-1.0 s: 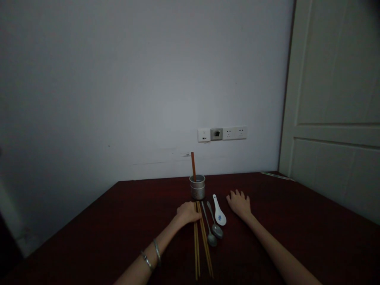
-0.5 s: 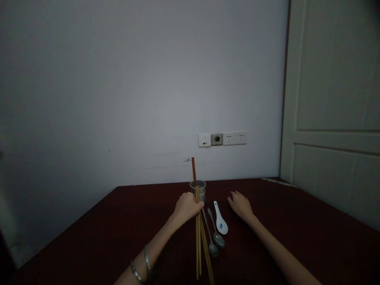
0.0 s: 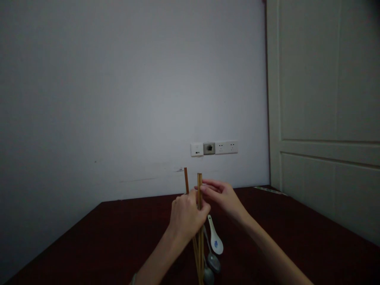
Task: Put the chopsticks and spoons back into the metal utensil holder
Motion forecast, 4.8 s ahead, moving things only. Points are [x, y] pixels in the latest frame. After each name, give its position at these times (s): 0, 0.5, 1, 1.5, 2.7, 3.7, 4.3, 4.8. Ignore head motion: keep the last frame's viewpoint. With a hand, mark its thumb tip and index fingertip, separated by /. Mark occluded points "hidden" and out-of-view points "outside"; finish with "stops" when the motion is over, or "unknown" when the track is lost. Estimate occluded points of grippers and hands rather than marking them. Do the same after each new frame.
left hand: [201, 202]/[198, 199] [205, 205]/[206, 208] [207, 207]/[208, 212] [207, 207]/[208, 213] [209, 210]/[208, 215] [209, 209]/[207, 215] [208, 211]/[206, 220] [209, 213]/[205, 220]

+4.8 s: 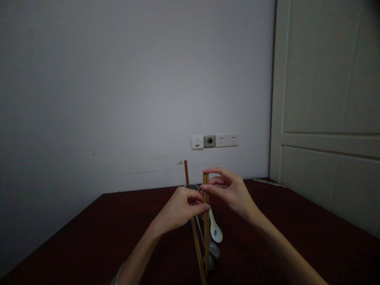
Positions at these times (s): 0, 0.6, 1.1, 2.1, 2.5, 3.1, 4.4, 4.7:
pair of light wooden chopsticks: [207, 224] [208, 220] [209, 221] [204, 217] [200, 213] [190, 164] [190, 182] [190, 183]
left hand: [210, 207]/[206, 214] [215, 223]/[214, 221] [216, 222]/[213, 223] [211, 217]/[207, 219] [206, 211]/[203, 212] [163, 182]/[164, 186] [155, 197]/[156, 201] [156, 198]/[157, 202]
right hand: [205, 187]/[203, 173] [207, 186]/[205, 171] [207, 185]/[204, 172] [202, 189]/[201, 184] [198, 185]/[199, 181] [189, 148]/[191, 147] [187, 171]/[189, 169] [187, 172]/[189, 169]

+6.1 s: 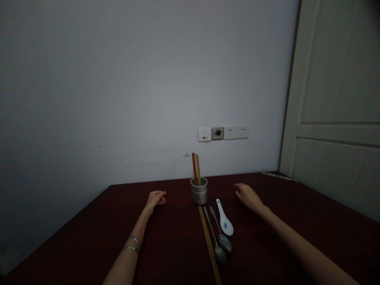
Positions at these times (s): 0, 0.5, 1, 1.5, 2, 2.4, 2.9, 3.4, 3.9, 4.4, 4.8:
pair of light wooden chopsticks: [209, 244] [209, 244] [209, 244] [211, 250] [207, 247] [208, 226] [212, 209] [210, 207] [213, 208] [213, 209] [210, 211]
left hand: [166, 192]/[166, 195] [168, 195]/[168, 199] [200, 221]/[195, 228] [208, 220]/[205, 219] [205, 218]/[203, 220] [212, 193]/[208, 196] [213, 185]/[210, 189] [210, 183]/[206, 188] [213, 185]/[208, 189] [217, 182]/[216, 183] [212, 182]/[214, 184]
right hand: [237, 191]/[232, 187] [243, 203]/[239, 198] [243, 203]/[239, 198] [243, 203]/[239, 198] [243, 203]/[239, 198] [243, 203]/[239, 199] [241, 199]/[235, 193] [211, 213]/[204, 200] [212, 210]/[207, 209] [212, 216]/[204, 213] [216, 216]/[206, 203]

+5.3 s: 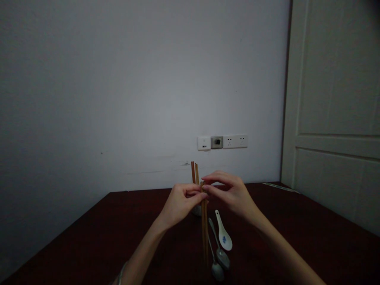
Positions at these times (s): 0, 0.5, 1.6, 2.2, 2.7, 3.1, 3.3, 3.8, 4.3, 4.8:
left hand: [207, 194]/[212, 192] [209, 196]/[214, 195] [199, 186]/[200, 191] [199, 187]/[200, 191] [199, 187]/[199, 190] [200, 187]/[200, 190] [201, 188]/[201, 190] [203, 190]/[203, 192] [201, 188]/[201, 191] [189, 183]/[191, 185]
right hand: [206, 187]/[202, 183] [207, 189]/[203, 187] [200, 208]/[194, 205] [200, 210]/[192, 207] [197, 210]/[191, 210] [197, 212]/[192, 213] [198, 213]/[193, 213] [200, 214]/[194, 212] [199, 210]/[194, 211] [200, 200]/[197, 201]

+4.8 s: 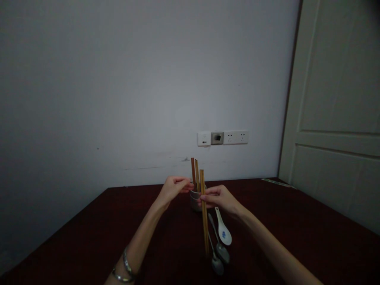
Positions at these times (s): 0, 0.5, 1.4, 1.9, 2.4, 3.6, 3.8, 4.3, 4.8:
pair of light wooden chopsticks: [205, 213] [207, 157] [202, 177] stops
left hand: [191, 180]/[193, 182] [170, 190]/[172, 194] [171, 195]/[174, 200] [171, 196]/[174, 200] [170, 196]/[173, 200] [171, 197]/[174, 200] [172, 197]/[174, 201] [187, 204]/[181, 210] [209, 226]/[206, 235]
right hand: [203, 197]/[199, 198] [205, 151]/[206, 152] [200, 172]/[200, 174] [199, 175]/[198, 177] [199, 178]/[198, 180] [243, 207]/[239, 202] stops

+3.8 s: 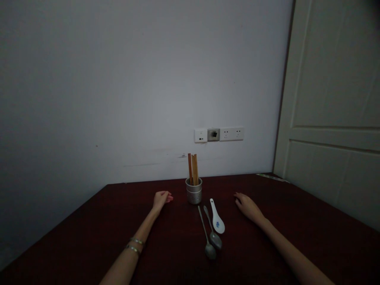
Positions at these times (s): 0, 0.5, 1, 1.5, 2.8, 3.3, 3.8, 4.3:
long-handled metal spoon: [206, 235] [206, 235] [206, 235] [207, 238] [203, 222] [203, 218] [206, 210] [206, 192]
left hand: [169, 192]/[171, 195] [182, 196]/[177, 202] [203, 217]/[200, 225] [205, 220]/[202, 222] [202, 201]/[201, 207] [202, 197]/[202, 202] [207, 194]/[203, 199] [210, 198]/[209, 194]
right hand: [237, 200]/[234, 195] [237, 200]/[234, 195] [237, 200]/[234, 196] [237, 200]/[234, 196] [232, 188]/[229, 183] [200, 178]/[198, 175] [205, 176]/[203, 174] [216, 165]/[215, 164]

